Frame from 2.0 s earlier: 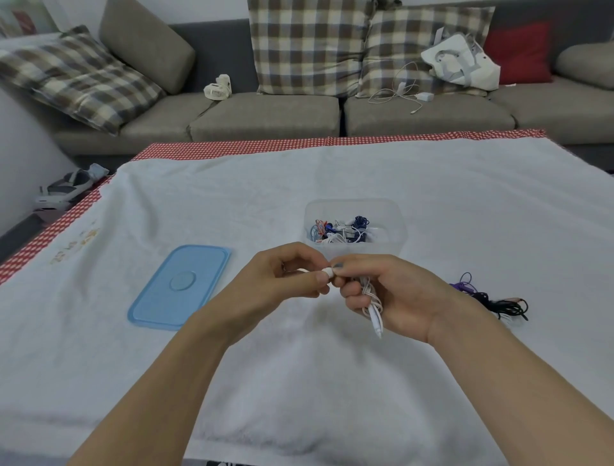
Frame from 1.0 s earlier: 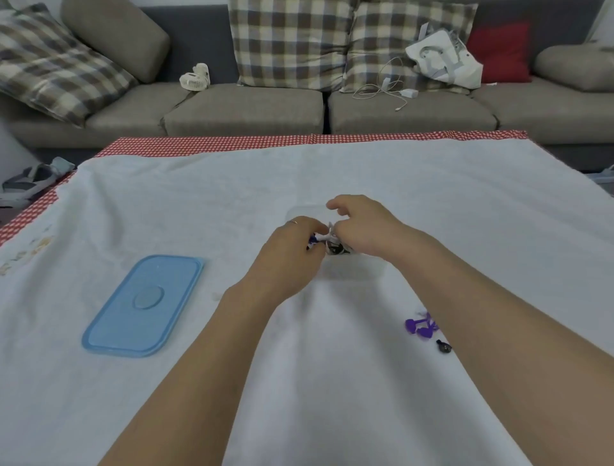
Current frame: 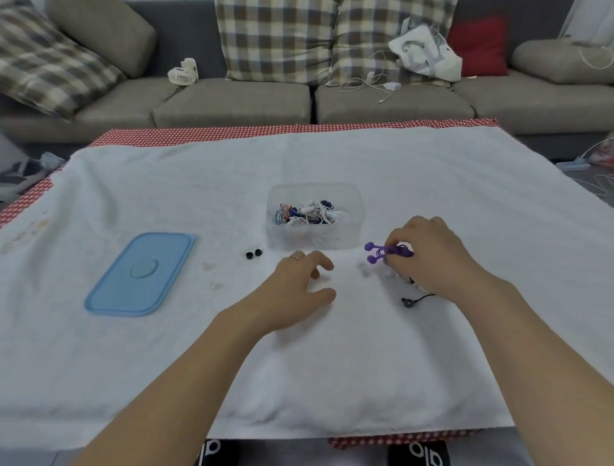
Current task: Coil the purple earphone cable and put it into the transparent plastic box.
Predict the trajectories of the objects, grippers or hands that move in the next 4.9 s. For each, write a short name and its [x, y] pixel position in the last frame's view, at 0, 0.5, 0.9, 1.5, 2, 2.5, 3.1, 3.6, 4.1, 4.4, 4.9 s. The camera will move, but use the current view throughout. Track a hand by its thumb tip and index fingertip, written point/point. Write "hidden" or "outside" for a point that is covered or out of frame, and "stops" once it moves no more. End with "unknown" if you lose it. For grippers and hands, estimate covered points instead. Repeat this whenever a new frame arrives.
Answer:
purple earphones: [393, 252] [310, 265] [268, 288] [236, 294] [242, 275] [258, 267] [266, 262] [270, 247] [288, 241] [300, 260] [307, 264]
left hand: [334, 288]/[335, 264] [270, 265]/[280, 256] [170, 267]/[197, 271] [209, 287]/[210, 287] [257, 272]/[256, 269] [266, 273]/[265, 267] [220, 278]/[226, 268] [234, 247]/[246, 244] [241, 238]/[244, 243] [283, 278]/[285, 278] [291, 276]/[294, 276]
right hand: [387, 253]/[387, 252] [320, 259]/[310, 253] [287, 285]/[272, 286] [261, 285]/[254, 290] [272, 268]/[259, 260] [278, 260]/[274, 264] [290, 265]/[283, 270] [291, 258]/[282, 262] [300, 254]/[292, 257] [324, 268]/[316, 272] [324, 271]/[315, 273]

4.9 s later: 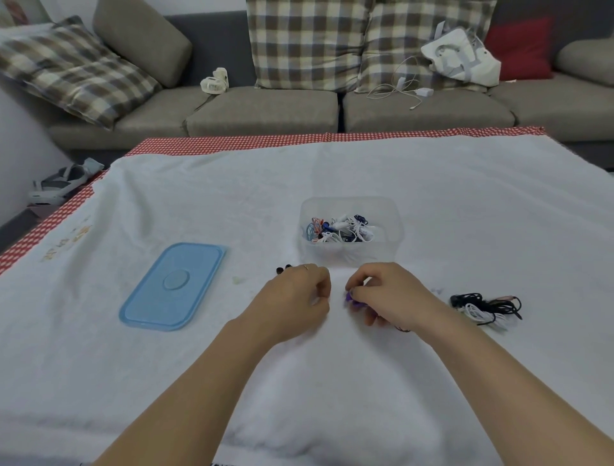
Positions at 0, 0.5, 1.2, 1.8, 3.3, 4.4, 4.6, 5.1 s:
purple earphones: [355, 301] [368, 292] [366, 286] [377, 282] [379, 271] [373, 272] [372, 275] [376, 283]
left hand: [323, 296]/[325, 296] [331, 282]/[334, 281] [350, 277]/[336, 273] [346, 265]/[344, 265] [337, 247]/[342, 246] [337, 243]/[336, 252] [338, 246]/[334, 249] [336, 256]/[337, 255]
right hand: [358, 293]/[348, 294] [358, 275]/[349, 273] [350, 266]/[347, 267] [351, 262]/[350, 262] [347, 243]/[345, 247] [342, 245]/[338, 247] [340, 249]/[337, 249] [338, 256]/[341, 257]

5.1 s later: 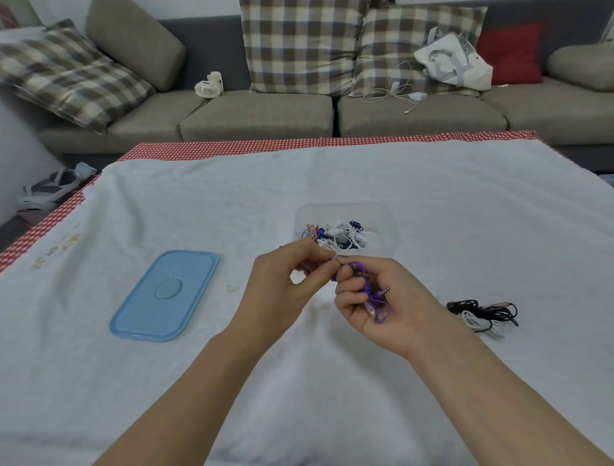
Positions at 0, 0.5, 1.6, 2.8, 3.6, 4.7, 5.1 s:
purple earphones: [372, 292] [371, 290] [349, 310] [345, 288] [357, 295] [377, 291] [374, 292]
left hand: [331, 264]/[332, 263] [330, 262]/[335, 253] [314, 305]/[320, 300] [323, 281]/[329, 276] [327, 281]/[331, 274] [329, 274]/[328, 271] [333, 274]/[326, 275]
right hand: [333, 265]/[336, 266] [331, 259]/[330, 261] [357, 297]/[343, 300] [343, 271]/[334, 266] [340, 274]/[337, 274] [341, 269]/[340, 270] [337, 271]/[342, 278]

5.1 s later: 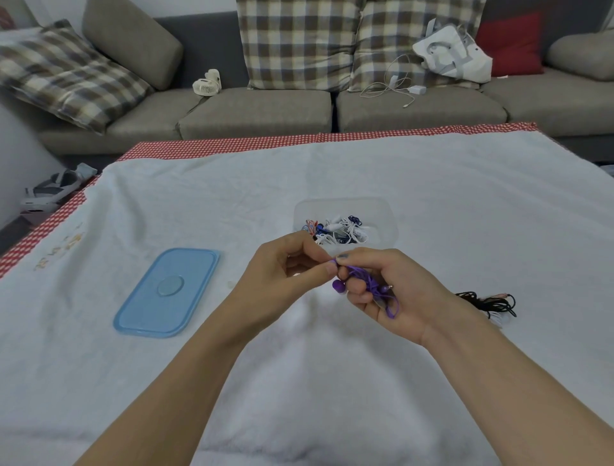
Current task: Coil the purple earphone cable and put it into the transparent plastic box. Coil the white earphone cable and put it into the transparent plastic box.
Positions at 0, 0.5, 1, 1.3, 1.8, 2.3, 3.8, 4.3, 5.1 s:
purple earphones: [372, 284] [373, 287] [374, 283] [375, 284] [380, 283] [379, 282] [359, 262] [344, 208] [345, 235]
left hand: [332, 268]/[325, 269] [328, 256]/[333, 253] [327, 249]/[334, 247] [329, 249]/[332, 242] [327, 245]/[330, 247] [327, 250]/[328, 249] [318, 240]/[322, 233] [318, 207]/[319, 204] [369, 301]/[371, 293]
right hand: [336, 265]/[341, 271] [333, 259]/[340, 264] [339, 250]/[340, 252] [336, 253]/[341, 256] [342, 249]/[351, 252] [344, 250]/[349, 253] [335, 233]/[316, 241] [341, 208]/[342, 186] [451, 293]/[445, 283]

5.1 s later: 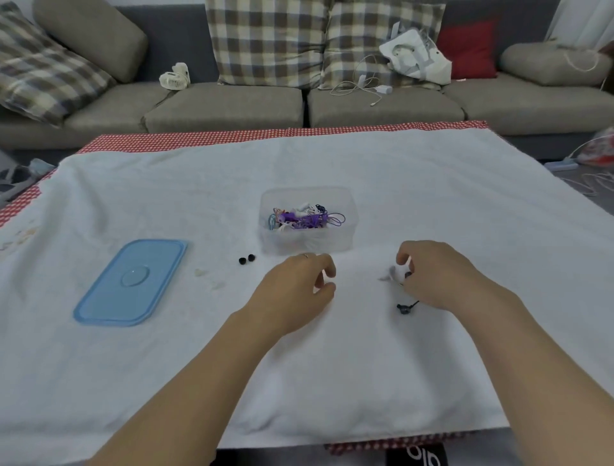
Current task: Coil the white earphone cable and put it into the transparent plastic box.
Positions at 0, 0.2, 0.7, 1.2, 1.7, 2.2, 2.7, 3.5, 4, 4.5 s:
white earphones: [395, 276] [406, 285] [387, 274] [335, 281] [287, 279] [261, 284] [265, 287] [284, 272] [296, 268] [292, 259]
left hand: [331, 280]/[333, 272] [339, 292]/[341, 278] [336, 262]/[332, 238] [313, 282]/[325, 278] [285, 276]/[283, 277] [204, 290]/[210, 286] [237, 274]/[232, 275] [281, 270]/[276, 263] [280, 268]/[284, 259] [283, 259]/[288, 252]
right hand: [404, 269]/[400, 262] [404, 279]/[398, 278] [373, 246]/[374, 254] [330, 257]/[330, 261] [296, 261]/[288, 258] [278, 267]/[262, 260] [279, 264]/[270, 264] [286, 260]/[284, 261] [290, 257]/[289, 258] [292, 252]/[292, 250]

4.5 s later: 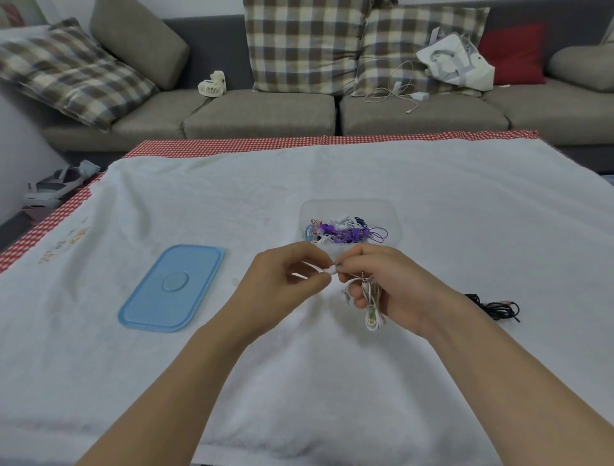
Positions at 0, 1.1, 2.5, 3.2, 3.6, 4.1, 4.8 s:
white earphones: [370, 299] [356, 286] [350, 304] [385, 309] [397, 309] [396, 303] [351, 210]
left hand: [326, 277]/[331, 270] [330, 274]/[330, 268] [283, 275]/[285, 272] [329, 279]/[331, 268] [342, 276]/[347, 266] [348, 266]/[348, 263] [335, 200]/[342, 196]
right hand: [336, 269]/[336, 267] [331, 252]/[323, 252] [311, 266]/[306, 260] [342, 267]/[338, 264] [353, 269]/[353, 268] [351, 262]/[353, 264] [360, 196]/[352, 185]

